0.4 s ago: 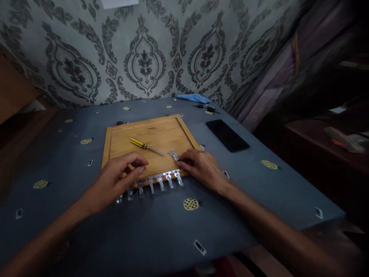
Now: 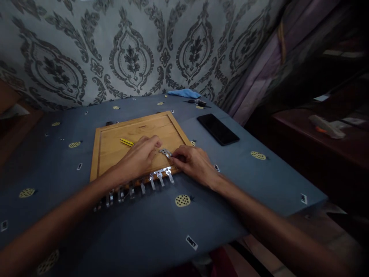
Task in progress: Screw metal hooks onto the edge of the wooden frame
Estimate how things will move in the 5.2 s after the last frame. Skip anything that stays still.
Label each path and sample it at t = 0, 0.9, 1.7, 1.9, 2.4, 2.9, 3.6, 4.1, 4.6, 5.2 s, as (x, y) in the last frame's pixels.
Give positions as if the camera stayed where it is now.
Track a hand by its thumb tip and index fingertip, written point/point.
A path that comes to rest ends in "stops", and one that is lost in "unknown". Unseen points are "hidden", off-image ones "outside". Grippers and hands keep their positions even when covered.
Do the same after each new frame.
silver metal hook: (166, 154) (180, 171) stops
left hand: (154, 150)/(161, 148) (174, 167)/(180, 163) (179, 178)/(181, 161) (178, 179)/(180, 159) (180, 180)/(180, 158) (180, 179)/(180, 159) (179, 178)/(179, 158) (180, 179)/(179, 159) (176, 179)/(176, 155) (180, 179)/(179, 158)
right hand: (173, 158)/(172, 160) (186, 180)/(184, 183) (187, 180)/(185, 184) (186, 179)/(184, 185) (185, 181)/(183, 185) (187, 182)/(185, 185) (192, 180)/(181, 172) (191, 180)/(180, 174) stops

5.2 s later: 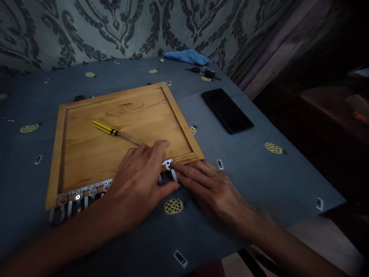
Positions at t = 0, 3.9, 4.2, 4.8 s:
left hand: (170, 179)/(170, 153) (10, 126)/(10, 121) (73, 143)/(74, 146) (165, 151)/(165, 158)

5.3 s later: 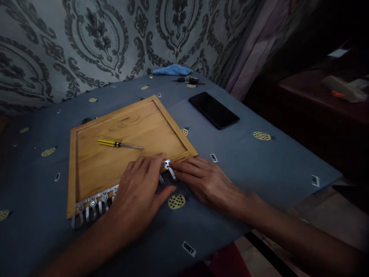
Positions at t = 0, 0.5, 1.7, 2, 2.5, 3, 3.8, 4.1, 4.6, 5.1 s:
right hand: (181, 177)/(168, 174) (180, 177)/(169, 173) (167, 156)/(165, 159) (167, 155)/(168, 157) (170, 154)/(168, 157) (170, 157)/(165, 161) (168, 153)/(167, 155) (166, 165)/(171, 166) (164, 165)/(169, 166) (165, 163)/(170, 164)

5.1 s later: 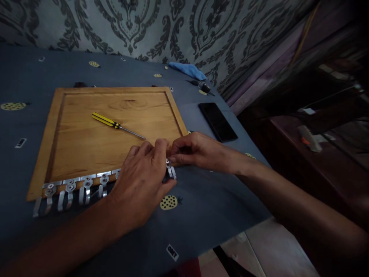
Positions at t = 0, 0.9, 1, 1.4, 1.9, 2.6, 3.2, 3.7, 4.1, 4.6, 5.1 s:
yellow and black screwdriver: (116, 125) (116, 125) (116, 125) (116, 125) (116, 125) (113, 123) (164, 144) (167, 146) (175, 149) (180, 145) (190, 135)
left hand: (169, 177)/(170, 158) (168, 177)/(168, 158) (167, 178)/(168, 158) (166, 176)/(169, 157) (168, 178)/(170, 155) (106, 123)/(105, 125) (153, 135)/(154, 125) (158, 138)/(160, 126) (163, 145)/(172, 125) (181, 143)/(185, 127) (194, 135)/(206, 120)
right hand: (168, 159)/(171, 162) (187, 158)/(173, 149) (189, 169)/(174, 156) (189, 176)/(166, 167) (183, 174)/(162, 166) stops

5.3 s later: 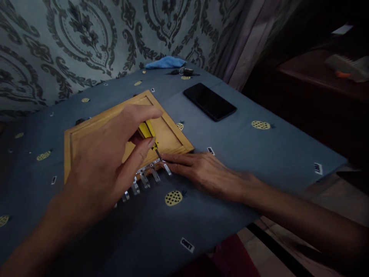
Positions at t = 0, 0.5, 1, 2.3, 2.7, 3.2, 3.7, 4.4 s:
left hand: (149, 141)/(170, 117) (151, 139)/(158, 112) (155, 133)/(161, 117) (157, 134)/(159, 108) (157, 131)/(160, 105) (157, 131)/(163, 110) (156, 129)/(162, 106) (164, 136)/(165, 114)

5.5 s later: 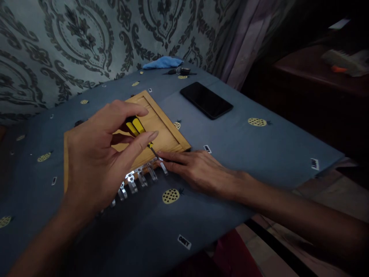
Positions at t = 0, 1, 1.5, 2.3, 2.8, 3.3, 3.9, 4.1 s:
yellow and black screwdriver: (143, 136) (146, 135) (145, 132) (145, 136) (144, 133) (152, 133) (143, 131) (143, 134)
left hand: (154, 131)/(154, 113) (157, 129)/(158, 113) (154, 128)/(158, 106) (156, 129)/(156, 112) (153, 129)/(153, 109) (161, 130)/(170, 109) (173, 89)/(153, 129) (172, 80)/(155, 134)

